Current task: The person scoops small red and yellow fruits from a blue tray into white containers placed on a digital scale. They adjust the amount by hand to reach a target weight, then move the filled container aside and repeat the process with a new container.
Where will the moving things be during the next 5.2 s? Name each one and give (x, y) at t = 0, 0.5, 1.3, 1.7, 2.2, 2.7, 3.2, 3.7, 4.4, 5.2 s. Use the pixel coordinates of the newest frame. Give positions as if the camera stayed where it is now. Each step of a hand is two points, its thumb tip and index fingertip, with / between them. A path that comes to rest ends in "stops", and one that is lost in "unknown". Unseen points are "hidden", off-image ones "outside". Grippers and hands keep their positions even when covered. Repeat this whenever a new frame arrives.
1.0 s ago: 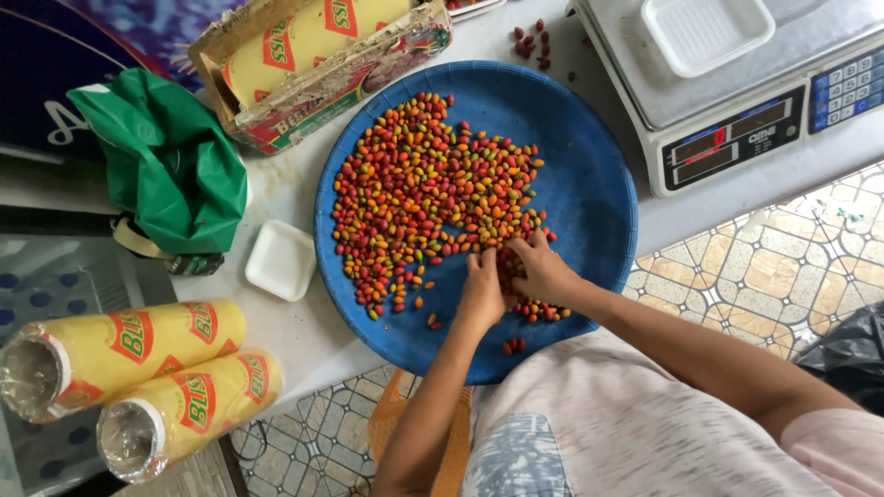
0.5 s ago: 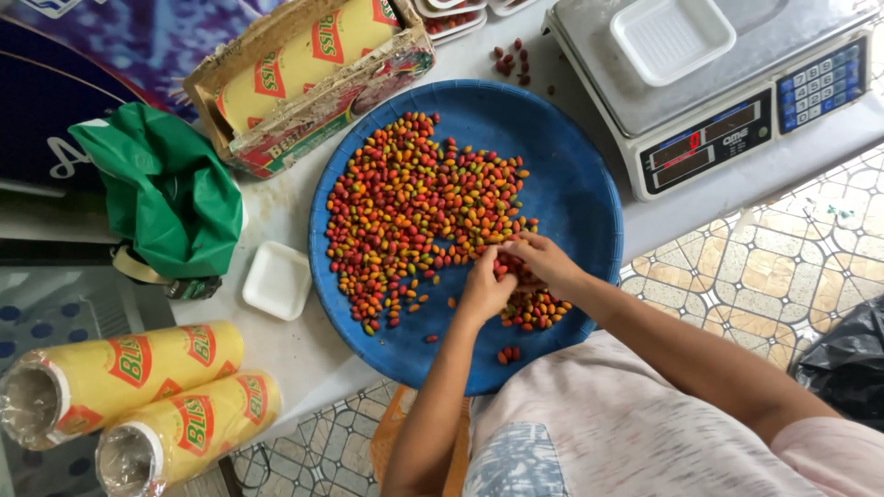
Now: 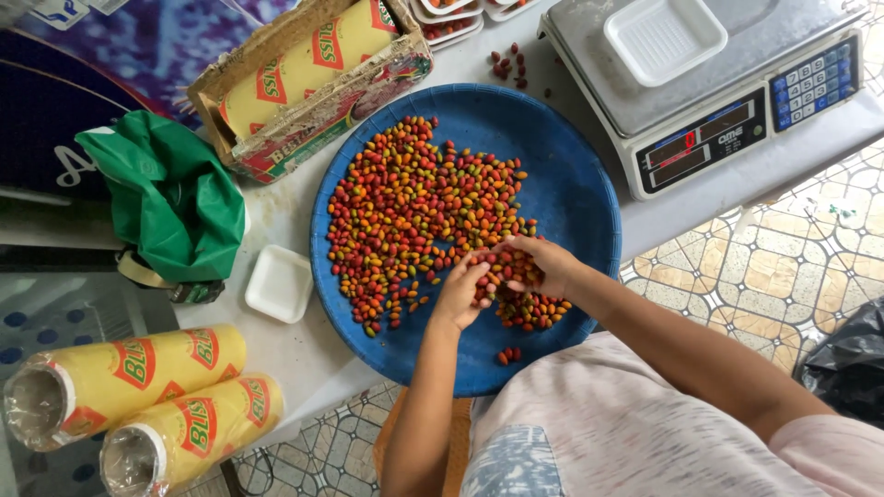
handful of small red and yellow fruits: (518, 266) (517, 268) (530, 259) (550, 250) (590, 209) (697, 75) outside outside outside (676, 14)
handful of small red and yellow fruits: (483, 280) (478, 278) (490, 275) (501, 268) (537, 239) (609, 121) (626, 78) (621, 62) (619, 55) (608, 66)
left hand: (489, 265)/(491, 254) (478, 257)/(480, 254) (485, 250)/(486, 253) (493, 240)/(494, 253) (529, 205)/(544, 214) (606, 83)/(619, 97) (623, 38)/(632, 48) (614, 26)/(622, 35) (615, 15)/(622, 28) (603, 29)/(610, 38)
right hand: (504, 239)/(500, 248) (501, 244)/(495, 245) (505, 235)/(500, 245) (519, 227)/(516, 241) (551, 185)/(547, 207) (639, 54)/(630, 81) outside/(648, 14) (632, 1)/(634, 17) (628, 22)/(635, 35) (620, 43)/(618, 42)

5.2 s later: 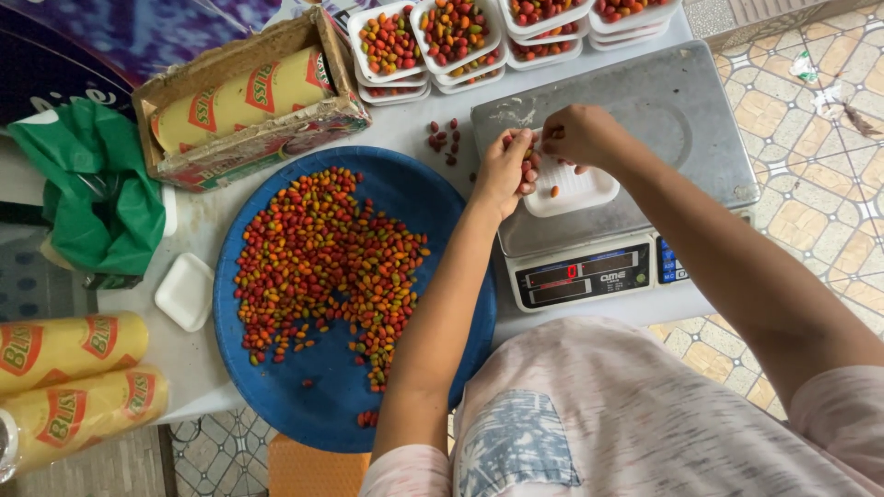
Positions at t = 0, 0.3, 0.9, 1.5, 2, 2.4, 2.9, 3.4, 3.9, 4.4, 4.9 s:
handful of small red and yellow fruits: (569, 150) (563, 163) (562, 167) (560, 167) (556, 158) stops
handful of small red and yellow fruits: (528, 164) (526, 166) (513, 168) (508, 173) (495, 184) (474, 189) (471, 190) (478, 192) (471, 196) (461, 198) (465, 186)
left hand: (528, 130)/(536, 138) (526, 132)/(534, 141) (513, 134)/(520, 142) (508, 137)/(512, 150) (496, 149)/(502, 160) (471, 157)/(478, 165) (469, 158)/(477, 164) (475, 160)/(482, 167) (468, 164)/(475, 172) (456, 166)/(464, 173) (461, 153)/(469, 159)
right hand: (540, 147)/(546, 142) (546, 152)/(546, 150) (566, 153)/(552, 152) (579, 149)/(570, 157) (572, 158)/(569, 154) (613, 131)/(617, 135) (649, 145)/(636, 148) (588, 148)/(582, 142) (595, 124)/(575, 121) (798, 232)/(789, 252) unknown

